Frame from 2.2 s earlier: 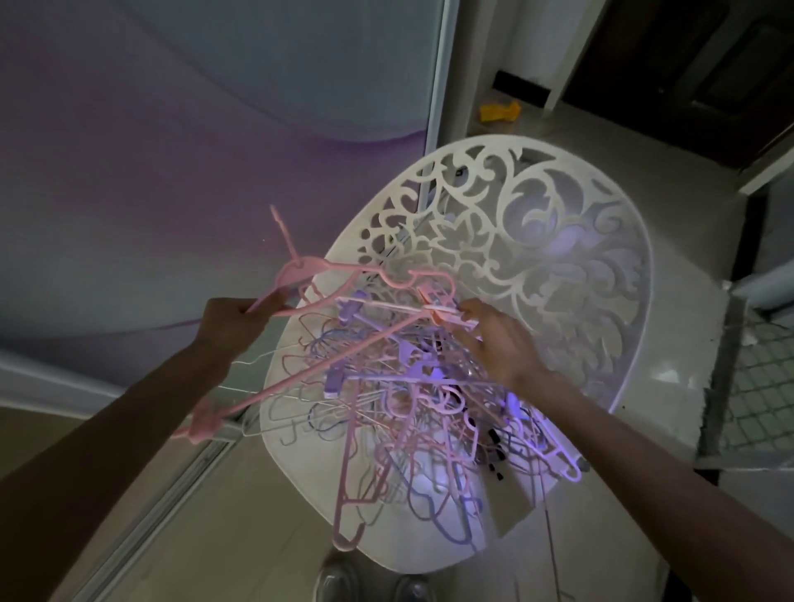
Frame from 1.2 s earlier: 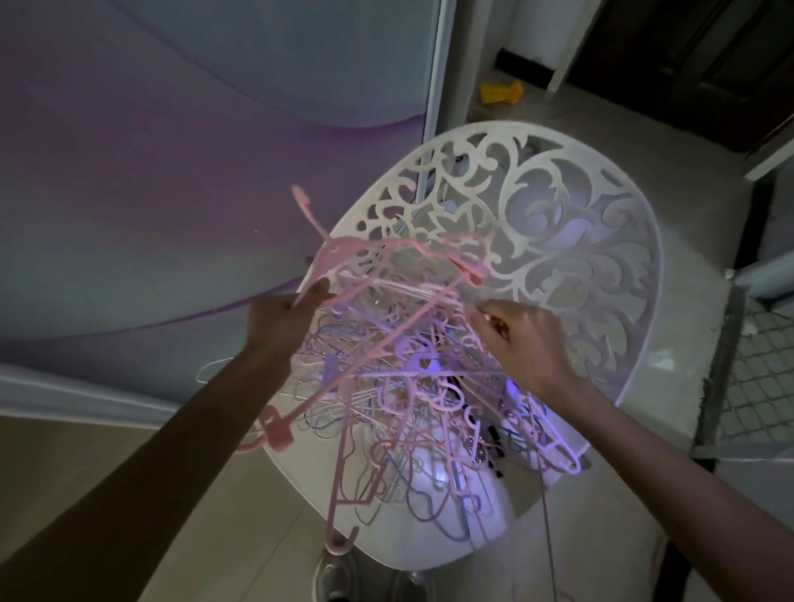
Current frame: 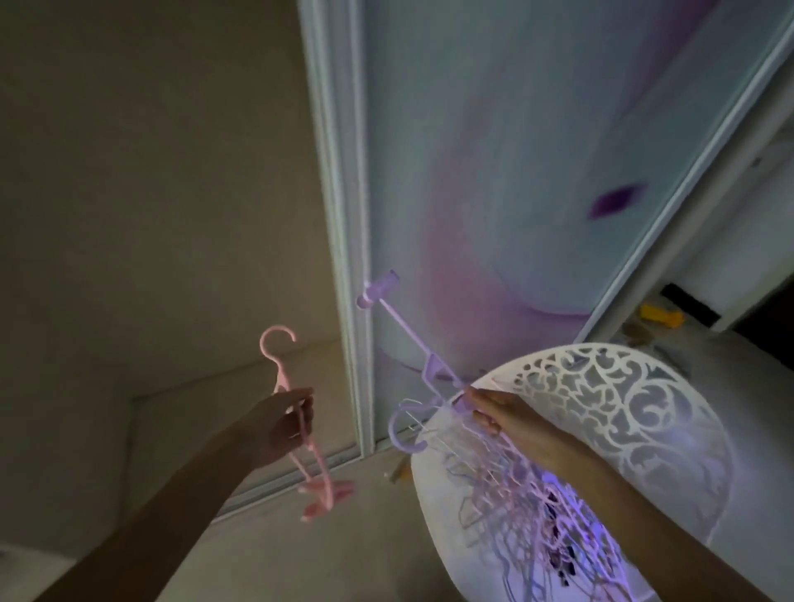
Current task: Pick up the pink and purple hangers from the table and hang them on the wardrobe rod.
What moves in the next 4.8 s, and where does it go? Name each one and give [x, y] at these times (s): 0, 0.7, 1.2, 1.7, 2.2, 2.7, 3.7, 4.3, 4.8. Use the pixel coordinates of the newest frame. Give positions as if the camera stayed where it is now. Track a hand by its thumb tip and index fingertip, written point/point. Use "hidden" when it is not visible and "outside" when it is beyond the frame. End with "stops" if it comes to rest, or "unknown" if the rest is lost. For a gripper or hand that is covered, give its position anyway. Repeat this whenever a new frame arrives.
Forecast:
salmon pink clip hanger: [301, 428] outside [48, 314] [113, 244] [148, 194] [165, 139] [192, 126] [197, 118] [188, 121]
purple clip hanger: [444, 379] [85, 319] [119, 248] [139, 207] [201, 144] [220, 48] [296, 42] [298, 52] [316, 60]
left hand: [312, 398]/[310, 402] outside unknown
right hand: [464, 390]/[462, 412] [108, 332]/[103, 353] unknown

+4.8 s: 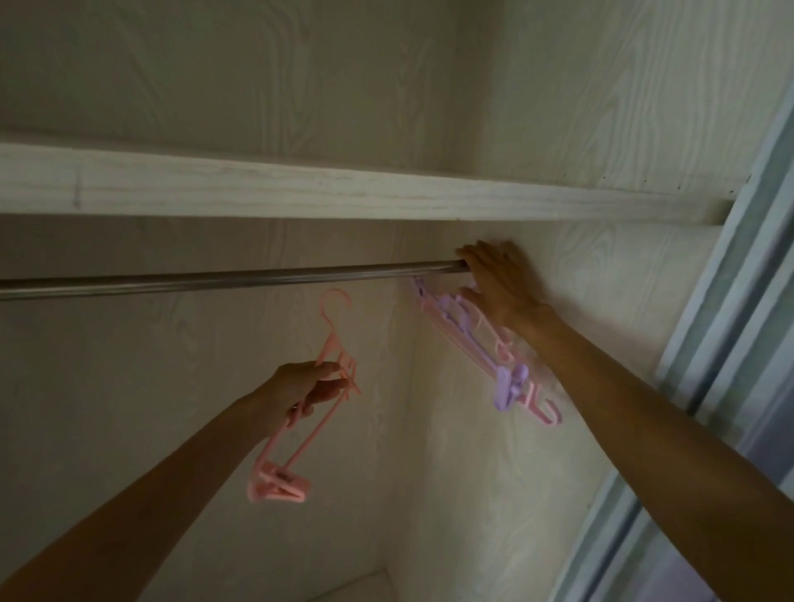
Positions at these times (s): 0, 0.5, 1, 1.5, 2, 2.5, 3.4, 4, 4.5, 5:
salmon pink clip hanger: [313, 400] [302, 419] [308, 493] [323, 510] [352, 424] [473, 389] [432, 363] [455, 361] [472, 358] [472, 353]
purple clip hanger: [459, 323] [455, 319] [477, 319] stops
left hand: [331, 369]/[339, 373] [325, 375]/[333, 383] [307, 459]/[315, 474] [311, 457]/[325, 477] [386, 373]/[392, 374] [378, 297]/[371, 244] [400, 256]/[399, 233] [463, 273]/[451, 272] [482, 269]/[467, 256] [458, 262]/[458, 238]
right hand: [463, 289]/[461, 250] [443, 280]/[447, 263] [364, 413]/[352, 402] [365, 404]/[352, 395] [399, 299]/[399, 314] [443, 278]/[441, 273] [445, 262]/[448, 241] [460, 307]/[462, 310] [463, 306]/[482, 301] [500, 317]/[496, 319]

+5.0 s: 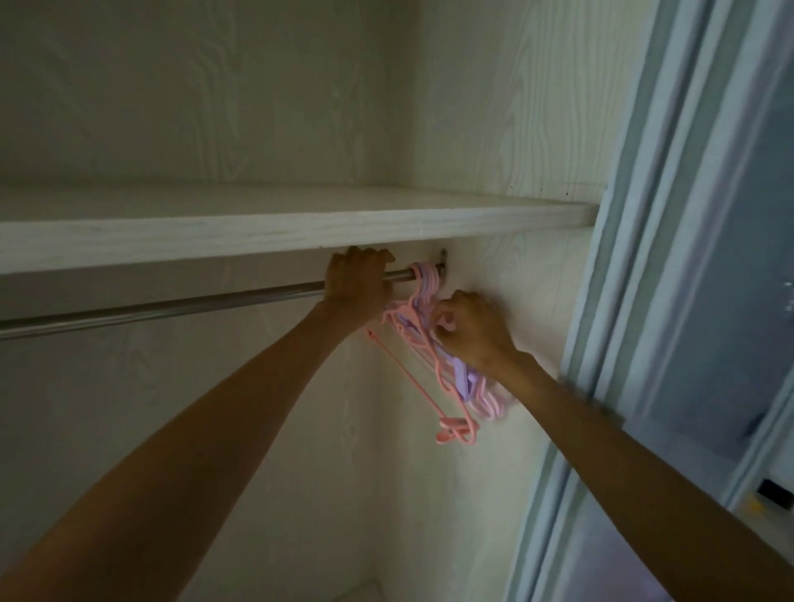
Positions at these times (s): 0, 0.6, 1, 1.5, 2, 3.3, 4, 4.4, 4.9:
left hand: [390, 275]/[390, 252] [451, 547]/[464, 531] outside outside outside outside unknown
right hand: [433, 323]/[432, 325] outside outside outside outside outside outside outside outside

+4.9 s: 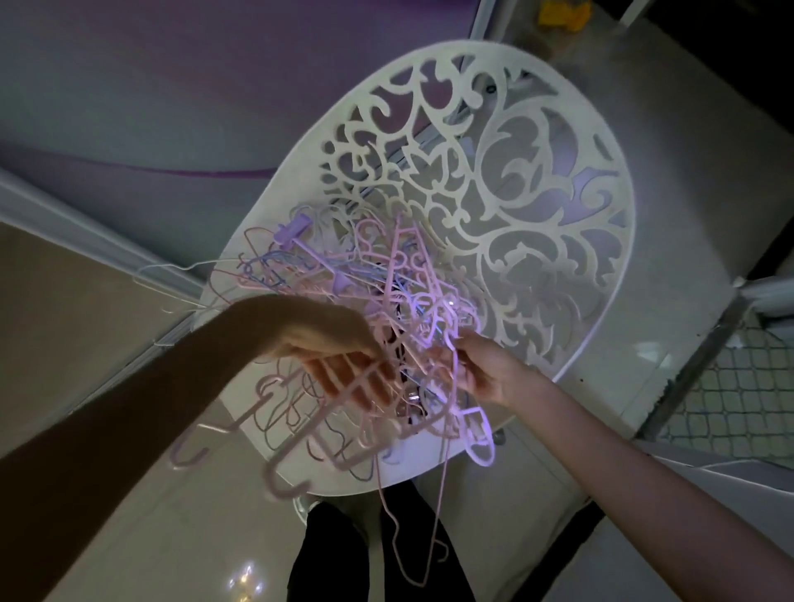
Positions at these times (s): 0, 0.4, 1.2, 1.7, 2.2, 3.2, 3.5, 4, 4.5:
pale pink plastic hanger: [366, 403] [289, 346] [203, 348] [226, 354] [293, 357] [229, 367] [262, 365] [264, 338] [294, 338]
purple clip hanger: [344, 282] [344, 282] [364, 283] [368, 251] [368, 254] [408, 211] [399, 196] [478, 129] [442, 185]
left hand: [388, 369]/[382, 371] [374, 264]/[368, 238] [211, 302]/[234, 305] [264, 316]/[248, 315] [326, 376]/[292, 337] [246, 367]/[259, 337] [291, 351]/[292, 336] [266, 298]/[277, 299] [300, 307]/[312, 308]
right hand: [449, 342]/[443, 337] [394, 248]/[384, 251] [375, 313]/[389, 300] [408, 274]/[394, 252] [404, 259]/[383, 245] [403, 254]/[408, 239] [409, 250]/[403, 222] [431, 178]/[444, 155] [394, 204]/[404, 194]

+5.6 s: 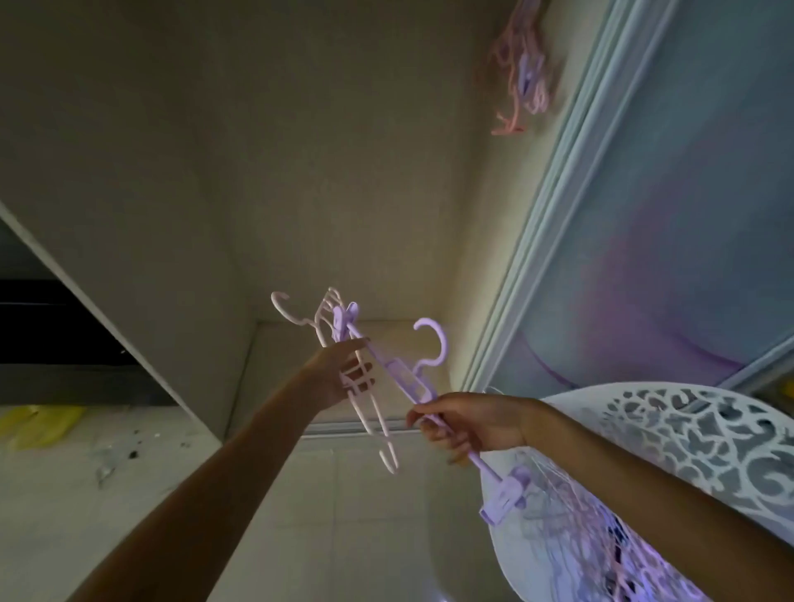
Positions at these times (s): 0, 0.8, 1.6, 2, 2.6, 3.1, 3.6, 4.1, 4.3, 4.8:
pale pink plastic hanger: [354, 372] [299, 143] [350, 85] [354, 80] [355, 78] [354, 74] [408, 81] [450, 56] [452, 67] [443, 63]
purple clip hanger: [409, 379] [447, 104] [474, 25] [468, 36] [492, 40] [489, 33] stops
left hand: [371, 347]/[367, 353] [315, 121]/[319, 130] [378, 67]/[379, 81] [384, 68]/[383, 80] [383, 69]/[379, 81] [382, 63]/[381, 75] [431, 80]/[425, 74] outside [369, 25]/outside [384, 15]/outside
right hand: [411, 413]/[408, 425] [450, 107]/[443, 116] [474, 12]/[482, 7] [473, 1]/outside [492, 8]/outside outside [413, 42]/[411, 53] [447, 33]/[449, 33] [447, 31]/[454, 35] [444, 14]/outside

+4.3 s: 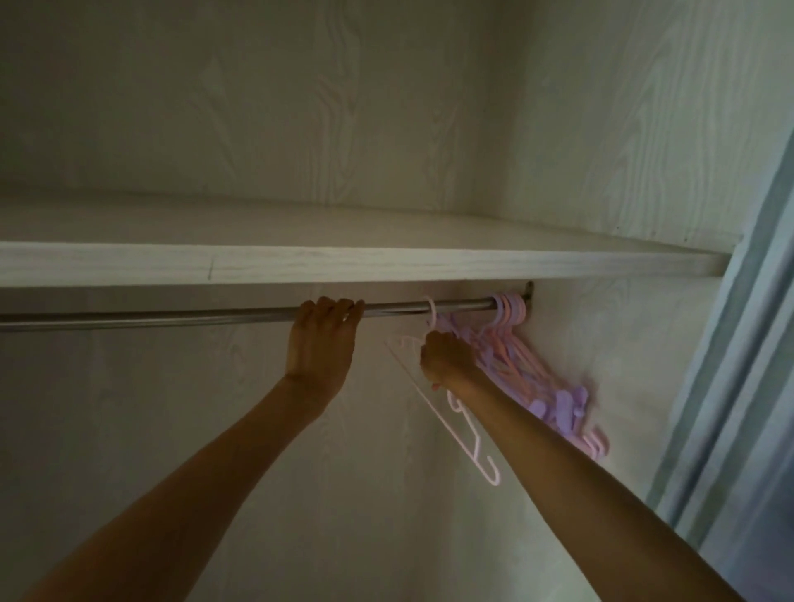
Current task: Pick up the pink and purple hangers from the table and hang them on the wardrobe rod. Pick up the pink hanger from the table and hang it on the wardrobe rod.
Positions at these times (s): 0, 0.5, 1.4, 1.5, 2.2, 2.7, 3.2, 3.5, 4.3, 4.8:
pale pink plastic hanger: [440, 391] [432, 392] [491, 381] [490, 382] [513, 427] hidden hidden hidden hidden hidden
left hand: [330, 355]/[344, 318] [352, 348]/[357, 299] [367, 354]/[360, 293] [372, 350]/[358, 298] outside outside outside outside outside outside
right hand: [427, 350]/[431, 347] [423, 336]/[436, 303] [490, 329]/[497, 289] [493, 334]/[502, 307] outside outside outside outside outside outside

